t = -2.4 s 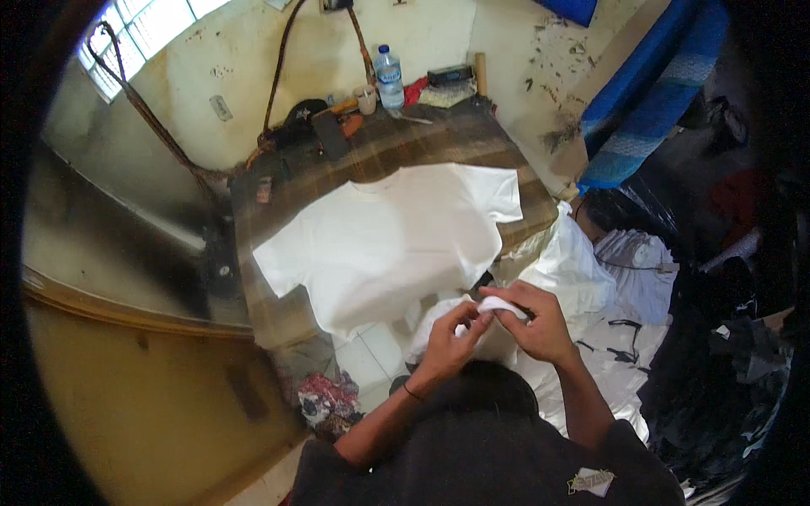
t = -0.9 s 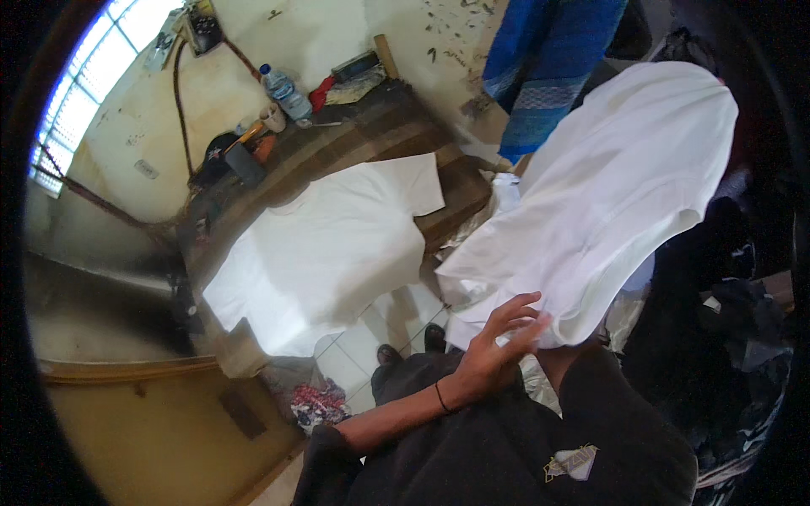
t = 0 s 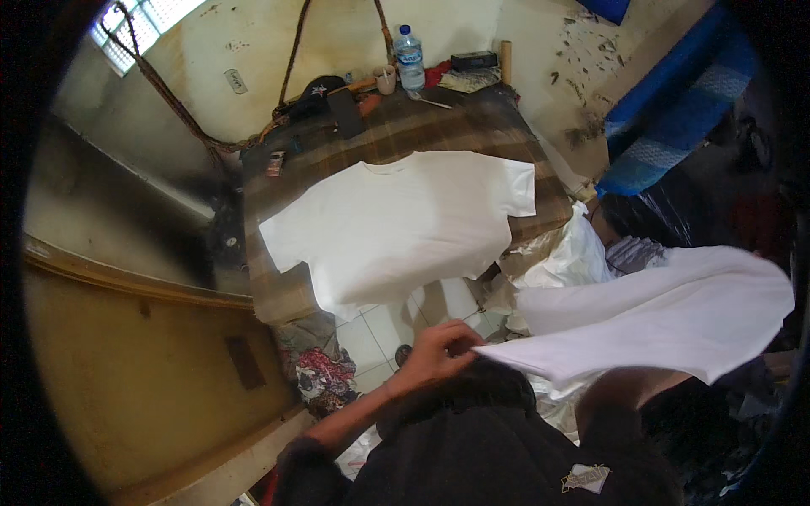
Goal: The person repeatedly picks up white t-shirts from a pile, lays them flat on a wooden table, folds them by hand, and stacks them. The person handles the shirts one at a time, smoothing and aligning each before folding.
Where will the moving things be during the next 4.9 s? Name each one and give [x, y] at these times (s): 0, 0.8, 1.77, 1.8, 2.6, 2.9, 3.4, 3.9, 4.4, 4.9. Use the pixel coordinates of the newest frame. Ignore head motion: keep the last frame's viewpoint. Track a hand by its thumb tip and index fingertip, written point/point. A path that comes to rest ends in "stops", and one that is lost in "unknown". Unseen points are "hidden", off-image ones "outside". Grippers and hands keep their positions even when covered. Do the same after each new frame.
white t-shirt: [645, 316] [439, 366] [387, 195] [386, 195] [374, 195] stops
cigarette: [385, 76] [385, 76] [385, 76] [385, 76] [387, 75] [364, 61] [323, 21] [322, 13] [338, 11] [391, 79]
left hand: [477, 354]/[479, 342] [357, 390]/[356, 381] [305, 205]/[303, 209] [305, 206]/[303, 210] [307, 207]/[305, 209] [310, 211]/[306, 214] stops
right hand: [750, 289]/[754, 270] [522, 392]/[529, 389] [438, 131]/[445, 133] [429, 122]/[436, 125] [391, 85]/[397, 77] [376, 73]/[373, 73] [384, 21]/[334, 29] [383, 11]/[334, 23] [397, 30]/[357, 36] [398, 94]/[404, 90]

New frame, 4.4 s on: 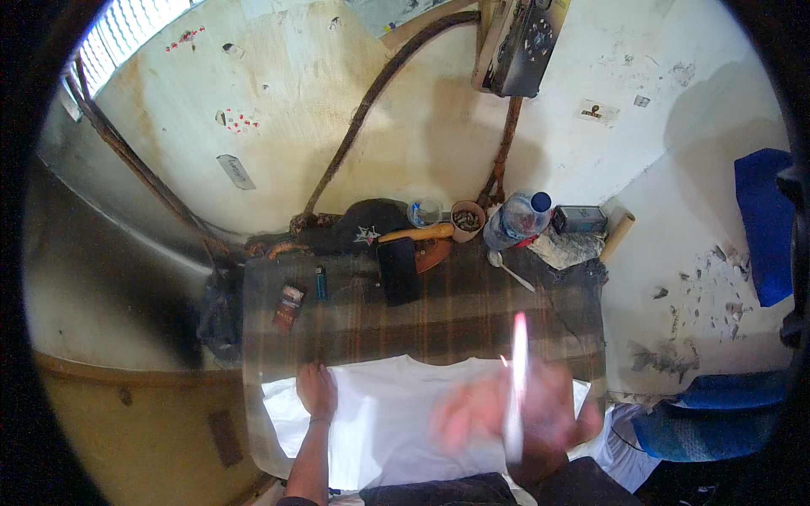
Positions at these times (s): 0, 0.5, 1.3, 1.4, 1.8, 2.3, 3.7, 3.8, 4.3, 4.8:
white t-shirt: [408, 421] [408, 421] [408, 421] [408, 421] [383, 444] [360, 441] [376, 439] [381, 434] [430, 424] [480, 423]
cigarette: [516, 386] [473, 220] stops
left hand: [323, 368]/[318, 365] [324, 368]/[320, 365] [326, 366]/[322, 364] [326, 368]/[322, 366] [327, 387]/[316, 381] [281, 393]/[277, 392] [355, 496]/[351, 490] [358, 493]/[353, 489] [341, 476]/[337, 476] [517, 385]/[526, 358]
right hand: [588, 406]/[510, 383] [472, 238]/[482, 234] [474, 282]/[482, 275] [441, 344]/[446, 334] [372, 379]/[364, 358] [351, 368]/[359, 359] [343, 455]/[331, 456] [344, 455]/[335, 457] [502, 425]/[504, 418] [578, 370]/[584, 366]

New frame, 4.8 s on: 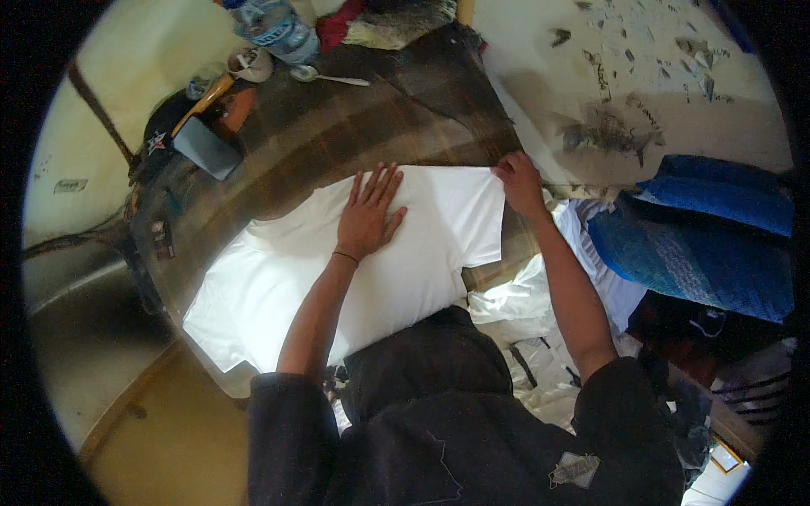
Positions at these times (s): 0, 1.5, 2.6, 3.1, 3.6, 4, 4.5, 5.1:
white t-shirt: [367, 272] [359, 251] [334, 259] [334, 240] stops
white t-shirt: [519, 297] [519, 297] [519, 297] [519, 297] [519, 297] [519, 297] [519, 297] [553, 279]
left hand: [403, 210]/[399, 174] [446, 262]/[450, 258] [280, 377]/[278, 375] [271, 375]/[272, 375] [285, 321]/[276, 308] [269, 240]/[252, 215] [320, 287]/[302, 263] [538, 325]/[526, 325]
right hand: [493, 171]/[500, 164] [435, 294]/[440, 280] [463, 281]/[470, 279] [491, 260]/[493, 258] [516, 227]/[516, 232] [502, 224]/[506, 225] [499, 258]/[518, 259] [558, 326]/[557, 323]

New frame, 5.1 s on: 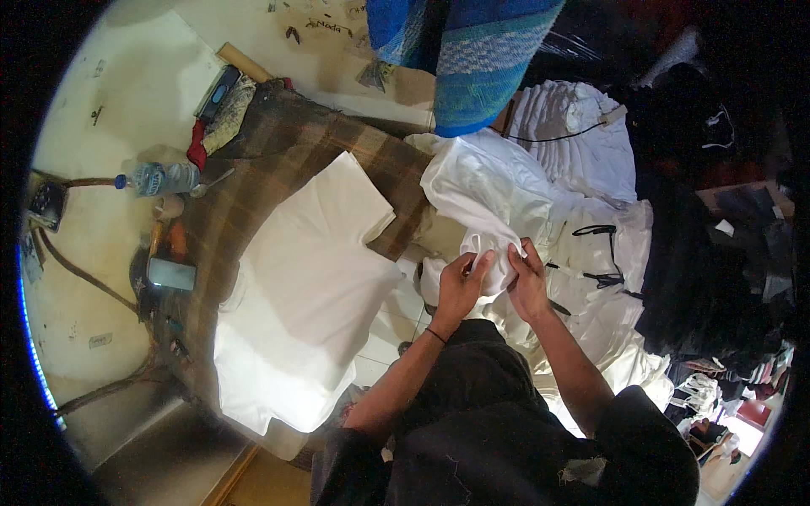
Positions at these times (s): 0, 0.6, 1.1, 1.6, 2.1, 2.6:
white t-shirt: [481, 209] [562, 183] [505, 239] [391, 379] [388, 398] [444, 377]
left hand: [486, 261]/[481, 268] [577, 198]/[578, 189] [542, 431]/[550, 380] [394, 477]/[389, 468] outside/[372, 472] [434, 494]/[415, 480]
right hand: [509, 248]/[507, 246] [651, 207]/[676, 188] [550, 346]/[552, 314] [415, 467]/[405, 451] [399, 476]/[385, 462] [481, 489]/[473, 487]

